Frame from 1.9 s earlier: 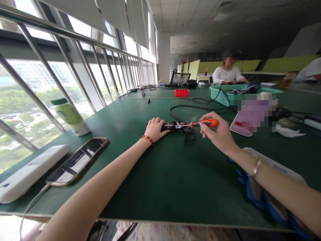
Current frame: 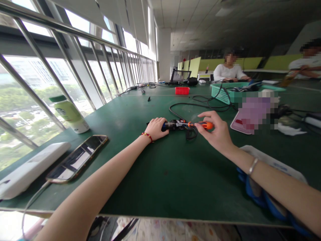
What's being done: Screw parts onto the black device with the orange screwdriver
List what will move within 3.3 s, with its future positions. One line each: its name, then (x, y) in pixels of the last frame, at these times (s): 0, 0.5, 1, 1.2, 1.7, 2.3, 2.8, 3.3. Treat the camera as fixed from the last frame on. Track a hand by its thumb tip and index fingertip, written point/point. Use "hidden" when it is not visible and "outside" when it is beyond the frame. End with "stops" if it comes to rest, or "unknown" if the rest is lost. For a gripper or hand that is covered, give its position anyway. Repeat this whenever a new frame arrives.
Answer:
right hand: (196, 126)/(199, 119) (196, 127)/(198, 118) (197, 127)/(199, 116) (197, 127)/(199, 115) (196, 124)/(198, 115) (196, 123)/(199, 114) (198, 124)/(200, 112) (198, 124)/(201, 111)

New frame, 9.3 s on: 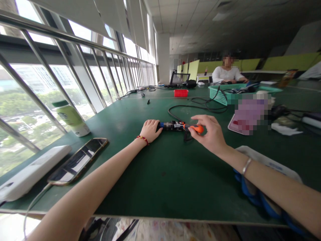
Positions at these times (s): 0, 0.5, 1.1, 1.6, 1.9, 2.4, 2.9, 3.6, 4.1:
orange screwdriver: (192, 128) (192, 128) (192, 123) (193, 128) (191, 127) (191, 126) (191, 126) (200, 125) (200, 125)
right hand: (191, 128)/(191, 121) (191, 128)/(192, 120) (193, 128)/(194, 116) (192, 128)/(192, 121) (191, 129)/(191, 120) (191, 128)/(191, 121) (191, 128)/(191, 121) (202, 122)/(200, 126) (202, 122)/(200, 125)

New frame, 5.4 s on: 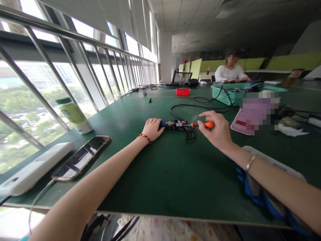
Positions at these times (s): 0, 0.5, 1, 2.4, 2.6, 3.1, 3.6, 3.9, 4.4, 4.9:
right hand: (199, 123)/(200, 117) (199, 124)/(200, 113) (198, 123)/(199, 116) (196, 126)/(196, 119) (197, 126)/(197, 116) (196, 125)/(197, 119) (197, 125)/(196, 121) (196, 127)/(196, 118) (195, 127)/(195, 123) (195, 127)/(195, 121)

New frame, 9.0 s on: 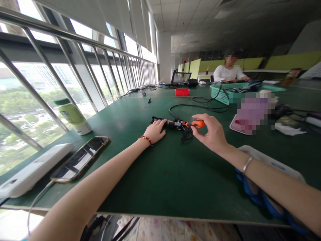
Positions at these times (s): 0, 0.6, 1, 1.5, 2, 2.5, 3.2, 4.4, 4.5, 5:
orange screwdriver: (193, 124) (195, 127) (194, 125) (195, 128) (194, 126) (193, 124) (195, 129) (185, 142) stops
black corded device: (169, 124) (169, 123) (169, 123) (169, 123) (169, 124) (169, 124) (170, 124) (142, 124) (132, 124) (106, 123)
left hand: (165, 130)/(167, 120) (165, 130)/(167, 120) (165, 130)/(167, 120) (165, 130)/(167, 120) (165, 130)/(167, 120) (165, 130)/(167, 120) (165, 130)/(167, 120) (150, 129)/(144, 128) (140, 128)/(134, 128) (110, 120)/(109, 115)
right hand: (193, 128)/(192, 120) (193, 128)/(192, 123) (194, 128)/(193, 120) (192, 128)/(192, 124) (193, 128)/(192, 122) (194, 128)/(192, 120) (192, 129)/(191, 124) (183, 148)/(178, 143) stops

